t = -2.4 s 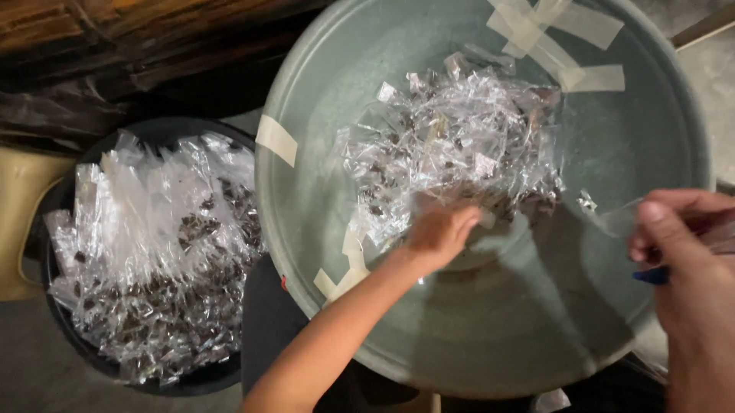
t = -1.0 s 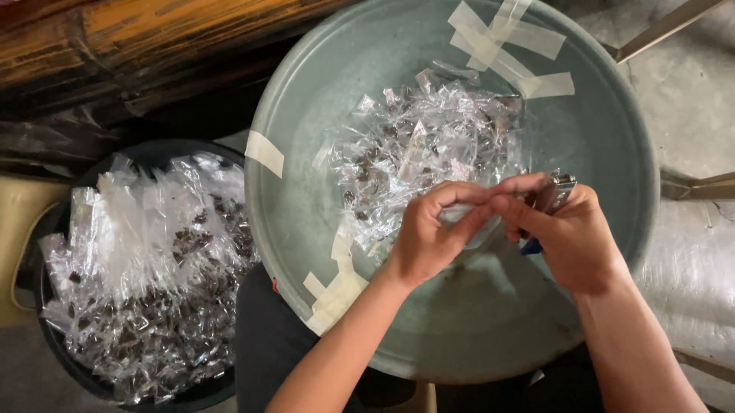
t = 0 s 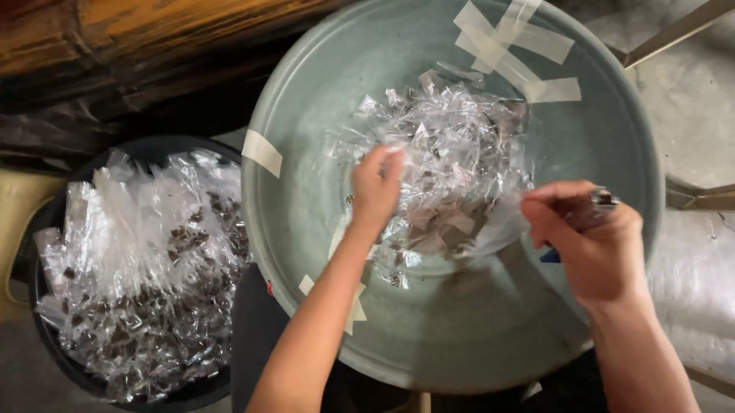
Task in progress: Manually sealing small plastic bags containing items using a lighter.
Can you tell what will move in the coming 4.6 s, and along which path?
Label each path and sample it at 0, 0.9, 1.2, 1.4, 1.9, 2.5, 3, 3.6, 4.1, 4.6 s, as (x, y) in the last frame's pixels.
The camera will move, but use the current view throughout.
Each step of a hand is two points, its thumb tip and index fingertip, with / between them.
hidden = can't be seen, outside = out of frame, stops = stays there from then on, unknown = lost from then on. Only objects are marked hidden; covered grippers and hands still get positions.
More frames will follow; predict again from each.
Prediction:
silver stapler with blue tips: (582, 216) (643, 246) (629, 222) (611, 216) (580, 207) (545, 232) (575, 222) (537, 209) (591, 200) (566, 211)
bunch of clear plastic sachets: (501, 225) (543, 217) (518, 189) (506, 212) (493, 224) (460, 263) (494, 239) (465, 231) (373, 241) (107, 263)
left hand: (401, 158)/(405, 152) (392, 230)/(396, 239) (344, 223)/(351, 222) (376, 199)/(376, 199) (444, 200)/(445, 197) (425, 159)/(428, 147) (509, 247)/(523, 260) (476, 234)/(475, 261) (321, 311)/(337, 310) (128, 294)/(86, 284)
right hand: (529, 206)/(532, 202) (612, 205)/(622, 198) (564, 197)/(574, 201) (549, 198)/(559, 204) (523, 205)/(527, 196) (491, 240)/(497, 174) (513, 215)/(522, 217) (545, 166)/(497, 178) (586, 160)/(574, 192) (399, 273)/(390, 265)

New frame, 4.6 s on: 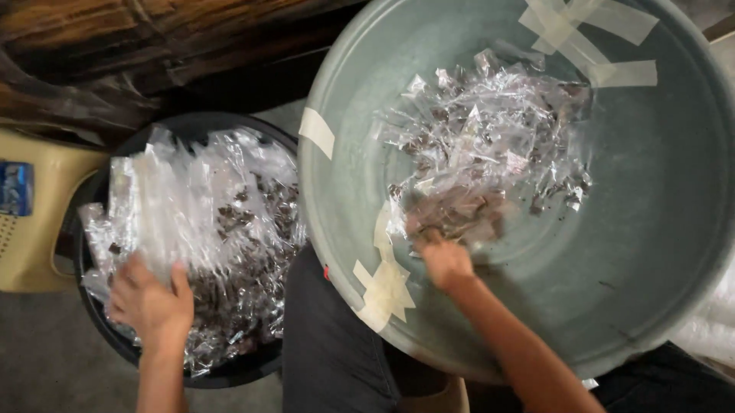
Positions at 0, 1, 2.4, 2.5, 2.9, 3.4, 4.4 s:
silver stapler with blue tips: (651, 195) (594, 215) (697, 204) outside outside outside (687, 205)
bunch of clear plastic sachets: hidden hidden (599, 216) (604, 216) (725, 164) (639, 228) (586, 211)
left hand: (179, 262)/(139, 250) (402, 161)/(398, 168) (581, 237)/(586, 245) (561, 247)/(548, 258) (495, 244)/(502, 237) (464, 240)/(476, 224) (593, 178)/(590, 171)
right hand: (436, 254)/(426, 245) (572, 225)/(570, 206) (643, 193)/(652, 194) (686, 181)/(704, 186) outside (688, 190)/(694, 195) (638, 183)/(632, 180)

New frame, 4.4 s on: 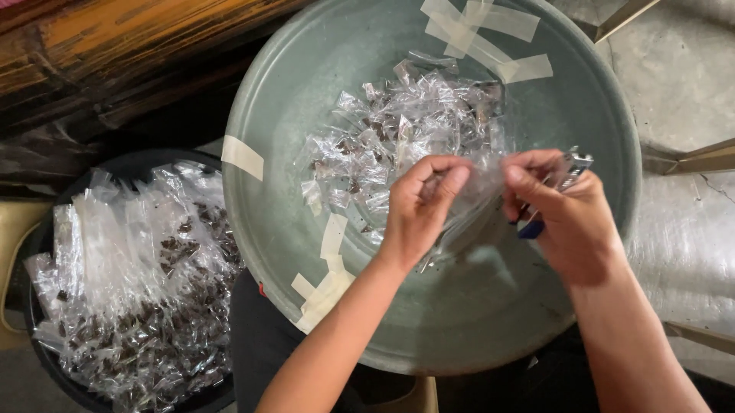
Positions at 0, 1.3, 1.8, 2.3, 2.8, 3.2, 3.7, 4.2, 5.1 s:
silver stapler with blue tips: (554, 189) (612, 183) (541, 195) (568, 193) (545, 192) (553, 198) (562, 183) (515, 192) (513, 203)
bunch of clear plastic sachets: (473, 206) (495, 175) (471, 212) (485, 199) (473, 206) (477, 205) (472, 225) (450, 225) (113, 257)
left hand: (465, 176)/(471, 170) (337, 202)/(342, 193) (418, 172)/(427, 172) (354, 200)/(359, 204) (409, 171)/(405, 163) (483, 203)/(474, 147) (489, 207)/(494, 240) (477, 219)/(478, 244) (144, 296)/(116, 282)
right hand: (511, 175)/(509, 172) (549, 166)/(556, 175) (490, 195)/(494, 193) (512, 191)/(518, 186) (498, 191)/(502, 188) (499, 194)/(491, 181) (508, 176)/(509, 168) (517, 147)/(487, 175) (424, 239)/(414, 238)

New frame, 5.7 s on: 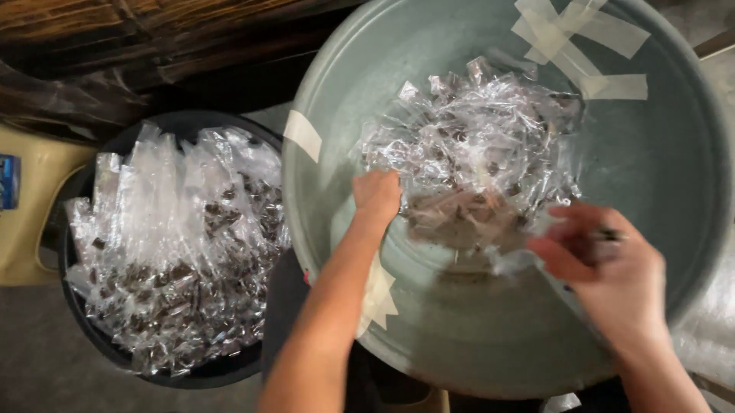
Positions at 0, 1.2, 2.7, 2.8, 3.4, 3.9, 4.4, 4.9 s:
silver stapler with blue tips: (597, 243) (629, 245) outside outside outside (689, 244) outside (731, 238)
bunch of clear plastic sachets: (512, 255) (551, 228) (728, 225) (725, 231) (658, 243) (591, 237) (611, 251) (605, 226)
left hand: (391, 190)/(392, 187) (543, 197)/(525, 173) (510, 274)/(502, 275) (521, 270)/(516, 270) (546, 188)/(539, 173) (591, 233)/(598, 215) (477, 248)/(490, 242) (463, 173)/(467, 166)
right hand: (532, 242)/(553, 227) (588, 224)/(575, 221) outside outside (704, 231)/(710, 241) (632, 230)/(617, 208) (690, 222)/(704, 224) (652, 219)/(664, 225)

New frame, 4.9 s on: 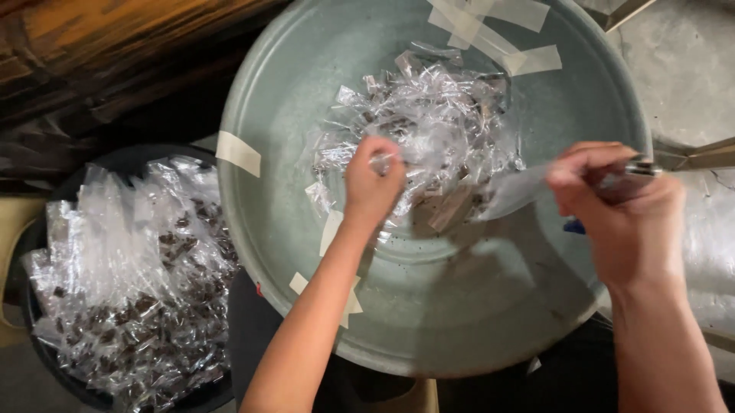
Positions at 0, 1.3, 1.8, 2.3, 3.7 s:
silver stapler with blue tips: (618, 184) (517, 197) (540, 199) (553, 199) (629, 256)
bunch of clear plastic sachets: (514, 192) (443, 227) (189, 187) (137, 264) hidden
loose heap of clear sachets with dark contents: (419, 140) (419, 140) (419, 140) (419, 140) (406, 176)
left hand: (395, 163)/(397, 156) (469, 238)/(470, 250) (198, 259)/(214, 255) (200, 270)/(159, 266) (427, 255)/(449, 223)
right hand: (553, 178)/(563, 181) (529, 150)/(492, 183) unknown

